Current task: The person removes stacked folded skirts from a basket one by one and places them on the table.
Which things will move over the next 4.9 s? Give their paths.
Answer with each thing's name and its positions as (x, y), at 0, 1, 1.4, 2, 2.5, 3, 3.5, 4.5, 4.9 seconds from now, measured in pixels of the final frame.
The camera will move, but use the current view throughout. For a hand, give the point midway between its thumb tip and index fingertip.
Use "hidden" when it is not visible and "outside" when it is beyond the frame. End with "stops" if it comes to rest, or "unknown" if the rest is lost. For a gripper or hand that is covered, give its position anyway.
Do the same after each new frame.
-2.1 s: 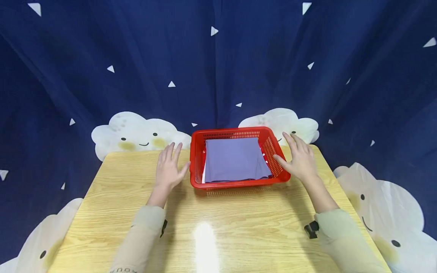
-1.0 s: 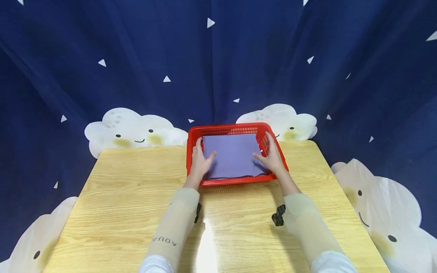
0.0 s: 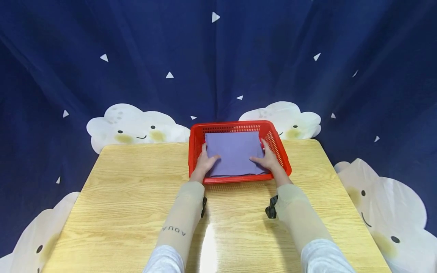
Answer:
purple folded skirt: (234, 154) (234, 153) (234, 153) (234, 153) (233, 153) (227, 153) (213, 155) (170, 179) (154, 191)
left hand: (214, 148) (217, 150) (217, 151) (217, 150) (215, 149) (208, 147) (191, 149) (147, 174) (131, 188)
right hand: (258, 148) (254, 150) (254, 149) (255, 149) (255, 146) (250, 144) (237, 147) (196, 172) (179, 183)

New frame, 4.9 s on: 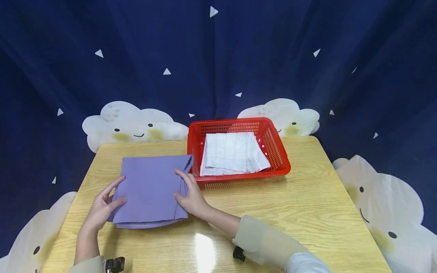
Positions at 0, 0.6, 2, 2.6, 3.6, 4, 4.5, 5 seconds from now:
purple folded skirt: (152, 190) (139, 205) (127, 224) stops
left hand: (129, 187) (117, 202) (104, 219) (104, 220) (105, 216) (109, 204) (145, 175) (187, 156)
right hand: (177, 182) (163, 196) (153, 221) (157, 224) (166, 219) (180, 202) (208, 174) (238, 153)

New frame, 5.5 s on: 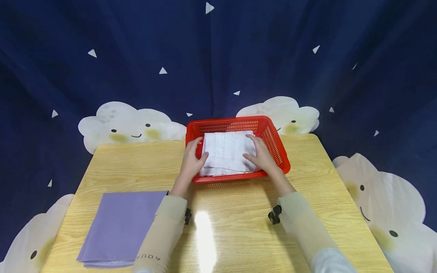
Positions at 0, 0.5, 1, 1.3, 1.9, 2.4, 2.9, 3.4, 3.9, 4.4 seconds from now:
white folded skirt: (230, 153) (230, 153) (230, 152) (230, 152) (230, 153) (229, 153) (229, 152) (230, 150) (227, 149) (220, 158)
left hand: (206, 145) (213, 144) (215, 149) (215, 149) (216, 151) (217, 150) (216, 147) (215, 144) (210, 143) (202, 153)

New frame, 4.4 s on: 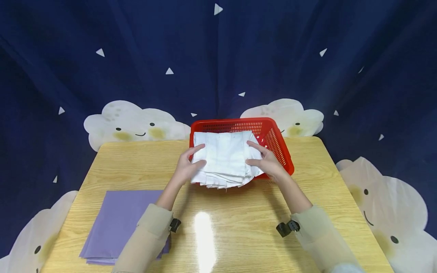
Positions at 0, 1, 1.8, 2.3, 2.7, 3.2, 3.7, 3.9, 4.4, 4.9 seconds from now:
white folded skirt: (225, 159) (215, 187) (211, 205) (207, 215) (207, 220) (209, 219) stops
left hand: (207, 153) (194, 185) (189, 203) (185, 214) (187, 217) (190, 214) (189, 213) (189, 213) (186, 210) (186, 194)
right hand: (248, 151) (239, 181) (233, 199) (229, 210) (229, 216) (230, 213) (229, 213) (229, 213) (236, 210) (244, 200)

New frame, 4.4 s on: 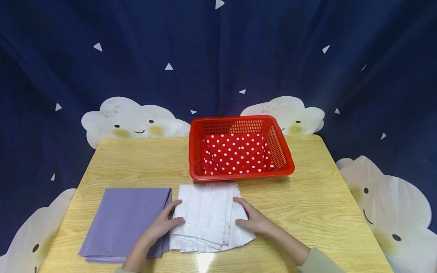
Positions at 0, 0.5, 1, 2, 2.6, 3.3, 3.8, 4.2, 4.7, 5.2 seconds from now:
left hand: (185, 209) (186, 193) (203, 169) (219, 147) (217, 147) (219, 148) (222, 153) (222, 151) (222, 148) (223, 145)
right hand: (236, 209) (244, 199) (258, 165) (262, 145) (260, 147) (258, 148) (256, 149) (256, 147) (258, 145) (263, 141)

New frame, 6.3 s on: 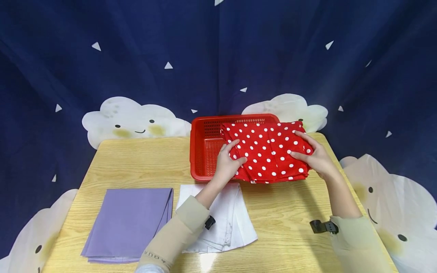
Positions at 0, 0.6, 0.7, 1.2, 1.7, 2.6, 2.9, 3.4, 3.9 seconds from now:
red polka-dot folded skirt: (266, 152) (280, 170) (284, 173) (297, 190) (305, 203) (300, 216) (298, 216) stops
left hand: (244, 148) (258, 168) (260, 171) (274, 189) (282, 204) (280, 216) stops
right hand: (294, 141) (311, 159) (314, 163) (328, 181) (337, 195) (329, 206) (326, 206) (323, 210) (322, 211)

